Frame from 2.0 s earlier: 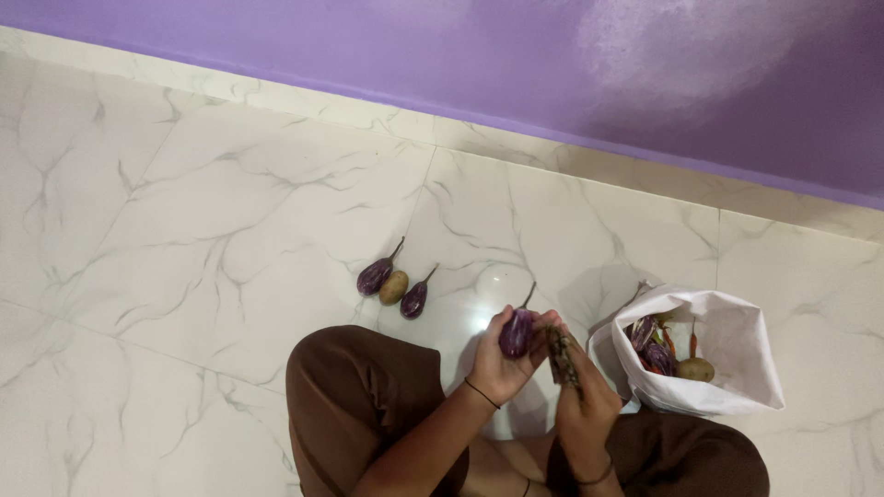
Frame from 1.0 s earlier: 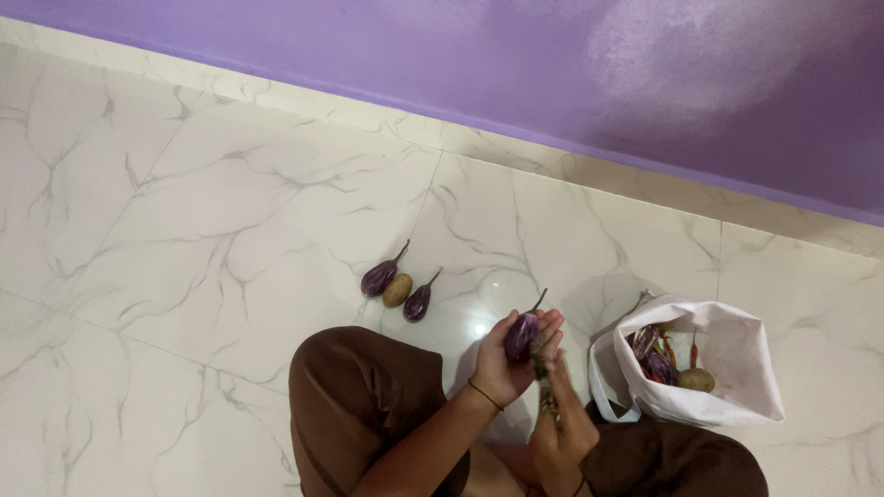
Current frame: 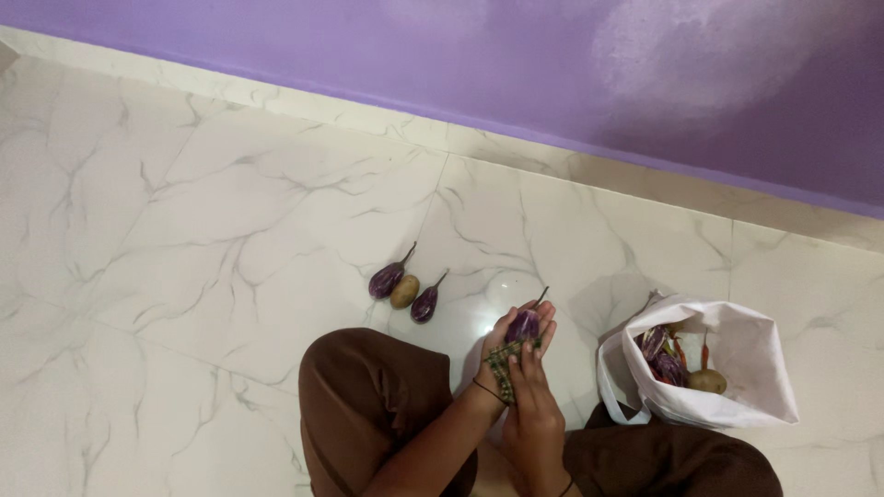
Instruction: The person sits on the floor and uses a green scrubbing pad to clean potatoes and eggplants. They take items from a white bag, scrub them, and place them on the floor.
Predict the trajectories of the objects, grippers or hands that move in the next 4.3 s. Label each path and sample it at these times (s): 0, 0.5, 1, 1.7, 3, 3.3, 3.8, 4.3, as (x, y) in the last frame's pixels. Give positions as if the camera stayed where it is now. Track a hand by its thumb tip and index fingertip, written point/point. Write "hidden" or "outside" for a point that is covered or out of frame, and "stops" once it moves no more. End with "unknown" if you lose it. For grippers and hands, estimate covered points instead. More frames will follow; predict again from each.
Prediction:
green checked scrubbing pad: (504, 370) (533, 337) (509, 360) (576, 339) (502, 374) (570, 356) (520, 345) (499, 372)
left hand: (515, 305)/(538, 303) (526, 320)/(558, 315) (499, 303)/(536, 300) (517, 312)/(541, 302) (509, 304)/(533, 294) (514, 307)/(542, 299) (515, 316)/(540, 309) (507, 302)/(529, 295)
right hand: (525, 394)/(514, 356) (540, 361)/(545, 320) (527, 386)/(520, 345) (576, 348)/(589, 313) (512, 391)/(504, 363) (569, 369)/(577, 338) (526, 367)/(523, 329) (510, 398)/(504, 360)

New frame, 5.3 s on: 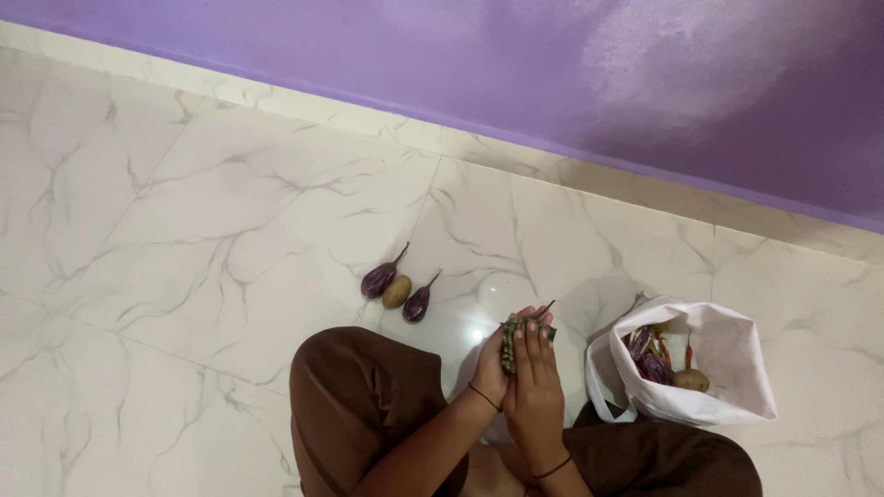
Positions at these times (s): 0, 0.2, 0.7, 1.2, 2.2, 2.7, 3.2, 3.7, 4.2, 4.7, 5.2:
green checked scrubbing pad: (514, 342) (497, 362) (512, 368) (523, 329) (491, 368) (566, 365) (515, 343) (494, 368) (573, 345) (529, 333) (494, 367)
purple long-stemmed eggplant: (520, 328) (522, 327) (513, 326) (515, 346) (517, 330) (522, 329) (519, 326) (517, 324) (540, 344) (529, 337) (518, 331)
left hand: (509, 318)/(530, 311) (504, 308)/(523, 309) (508, 315)/(519, 299) (513, 322)/(544, 314) (505, 309)/(526, 303) (505, 308)/(537, 300) (512, 316)/(541, 308) (495, 299)/(527, 294) (521, 321)/(546, 320) (521, 331)/(557, 328) (509, 314)/(531, 318)
right hand: (519, 366)/(520, 328) (507, 382)/(500, 347) (521, 383)/(514, 364) (528, 356)/(533, 317) (510, 392)/(499, 352) (565, 377)/(578, 343) (521, 369)/(525, 326) (508, 397)/(498, 361) (568, 359)/(586, 328) (529, 363)/(531, 328) (511, 391)/(502, 353)

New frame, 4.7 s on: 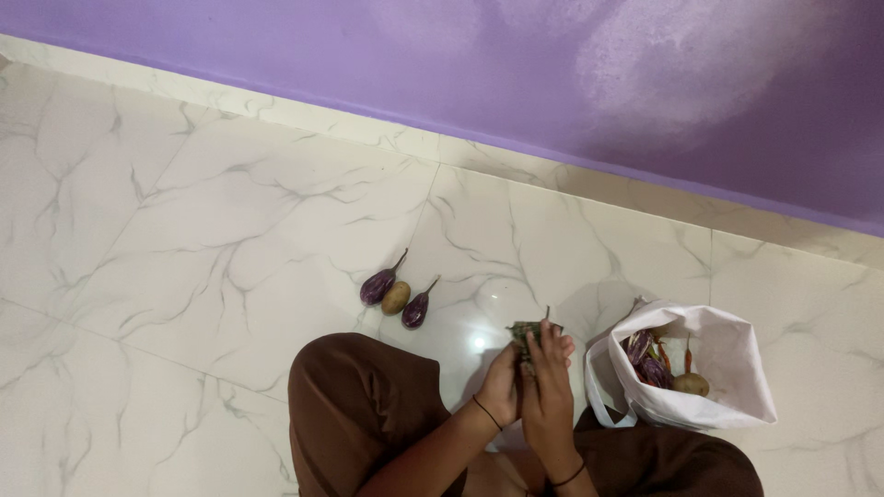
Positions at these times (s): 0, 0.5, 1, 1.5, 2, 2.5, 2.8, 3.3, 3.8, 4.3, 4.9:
green checked scrubbing pad: (528, 338) (493, 372) (542, 386) (528, 344) (503, 373) (552, 391) (539, 364) (547, 377) (528, 360) (564, 385) (519, 360)
purple long-stemmed eggplant: (528, 342) (518, 336) (513, 334) (516, 362) (522, 340) (524, 341) (533, 341) (528, 338) (528, 332) stops
left hand: (521, 336)/(556, 333) (509, 319)/(531, 323) (485, 310)/(524, 321) (515, 336)/(551, 328) (513, 326)/(534, 331) (507, 318)/(543, 330) (510, 322)/(558, 335) (501, 317)/(546, 327) (510, 322)/(548, 334) (500, 312)/(523, 313) (513, 318)/(538, 322)
right hand: (529, 368)/(530, 333) (510, 396)/(501, 358) (543, 390)/(543, 377) (529, 370)/(532, 333) (513, 399)/(508, 361) (562, 394)/(557, 382) (554, 384)/(555, 353) (556, 394)/(559, 369) (537, 380)/(532, 347) (575, 398)/(578, 379) (532, 377)/(522, 336)

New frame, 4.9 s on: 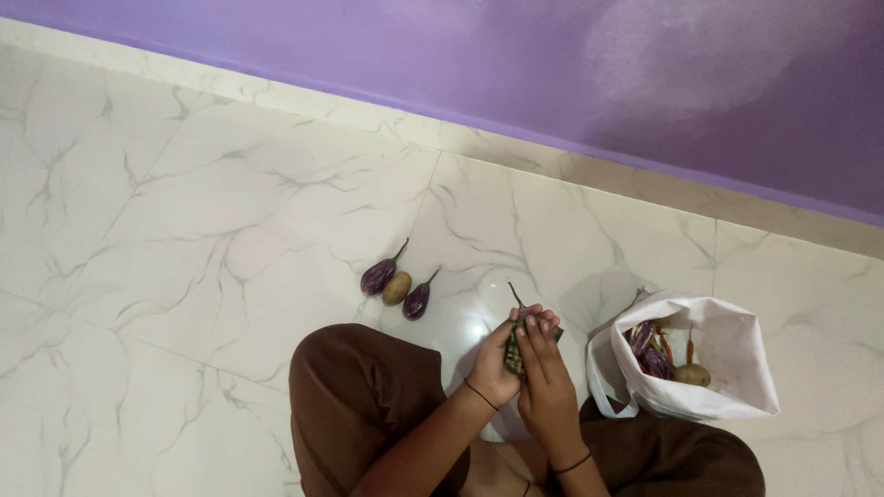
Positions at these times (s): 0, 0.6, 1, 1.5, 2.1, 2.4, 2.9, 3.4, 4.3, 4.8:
green checked scrubbing pad: (518, 349) (548, 338) (517, 352) (508, 369) (573, 362) (524, 354) (494, 380) (577, 353) (502, 368) (512, 331)
purple long-stemmed eggplant: (525, 316) (528, 350) (523, 341) (516, 330) (515, 345) (512, 342) (507, 337) (519, 338) (510, 329) (507, 353)
left hand: (511, 308)/(537, 311) (522, 317)/(551, 320) (513, 320)/(546, 324) (506, 308)/(527, 319) (514, 316)/(521, 321) (519, 331)/(541, 332) (505, 306)/(527, 317) (508, 307)/(540, 320) (504, 304)/(533, 307) (501, 324)/(538, 318)
right hand: (531, 366)/(521, 325) (559, 362)/(552, 324) (531, 373)/(518, 335) (527, 393)/(510, 354) (578, 375)/(580, 348) (527, 371)/(532, 333) (508, 405)/(498, 367) (597, 359)/(583, 341) (525, 388)/(510, 354) (523, 360)/(516, 326)

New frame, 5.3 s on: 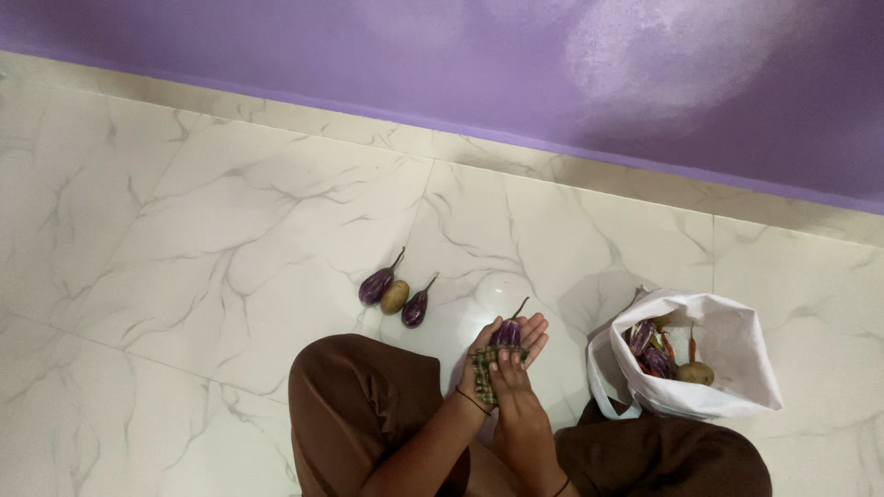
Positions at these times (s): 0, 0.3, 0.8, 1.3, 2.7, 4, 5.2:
green checked scrubbing pad: (488, 374) (486, 386) (510, 343) (500, 369) (519, 343) (561, 350) (734, 365)
purple long-stemmed eggplant: (507, 335) (496, 336) (503, 363) (509, 336) (515, 328) (441, 297) (414, 303)
small dark purple eggplant: (414, 309) (414, 309) (414, 309) (414, 309) (414, 309) (412, 316) (385, 305)
left hand: (500, 317)/(523, 322) (490, 309)/(514, 313) (502, 324)/(535, 320) (501, 318)/(524, 324) (500, 319)/(528, 321) (453, 300)/(437, 294) (468, 308)/(449, 283)
right hand: (506, 395)/(495, 362) (498, 411)/(494, 378) (523, 371)/(517, 337) (520, 397)/(508, 361) (533, 392)/(508, 362) (574, 387)/(554, 359) (747, 352)/(732, 340)

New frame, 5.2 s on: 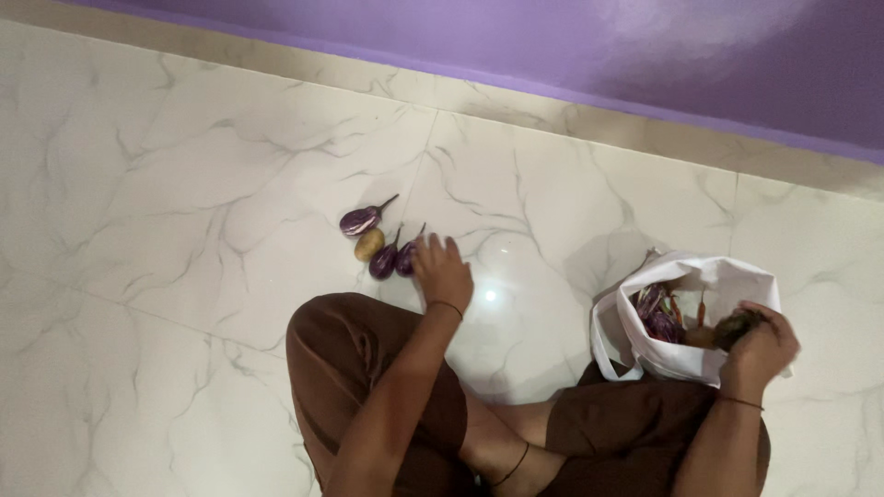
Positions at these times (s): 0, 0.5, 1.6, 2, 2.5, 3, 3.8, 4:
green checked scrubbing pad: (736, 327) (674, 284) (568, 351) (595, 328) (531, 295) (510, 309) (568, 307) (527, 298)
large yellow-brown potato: hidden hidden (534, 328) (521, 313) (519, 316) stops
left hand: (466, 264)/(446, 238) (497, 289)/(483, 267) (523, 288)/(564, 297) (507, 281)/(543, 286) (511, 291)/(541, 284) (502, 291)/(534, 281) (495, 278)/(538, 284) (502, 282)/(539, 284)
right hand: (752, 314)/(738, 301) (659, 276)/(672, 276) (552, 328)/(542, 325) (605, 315)/(595, 275) (550, 316)/(546, 283) (500, 353)/(509, 311) (572, 312)/(578, 300) (528, 317)/(534, 288)

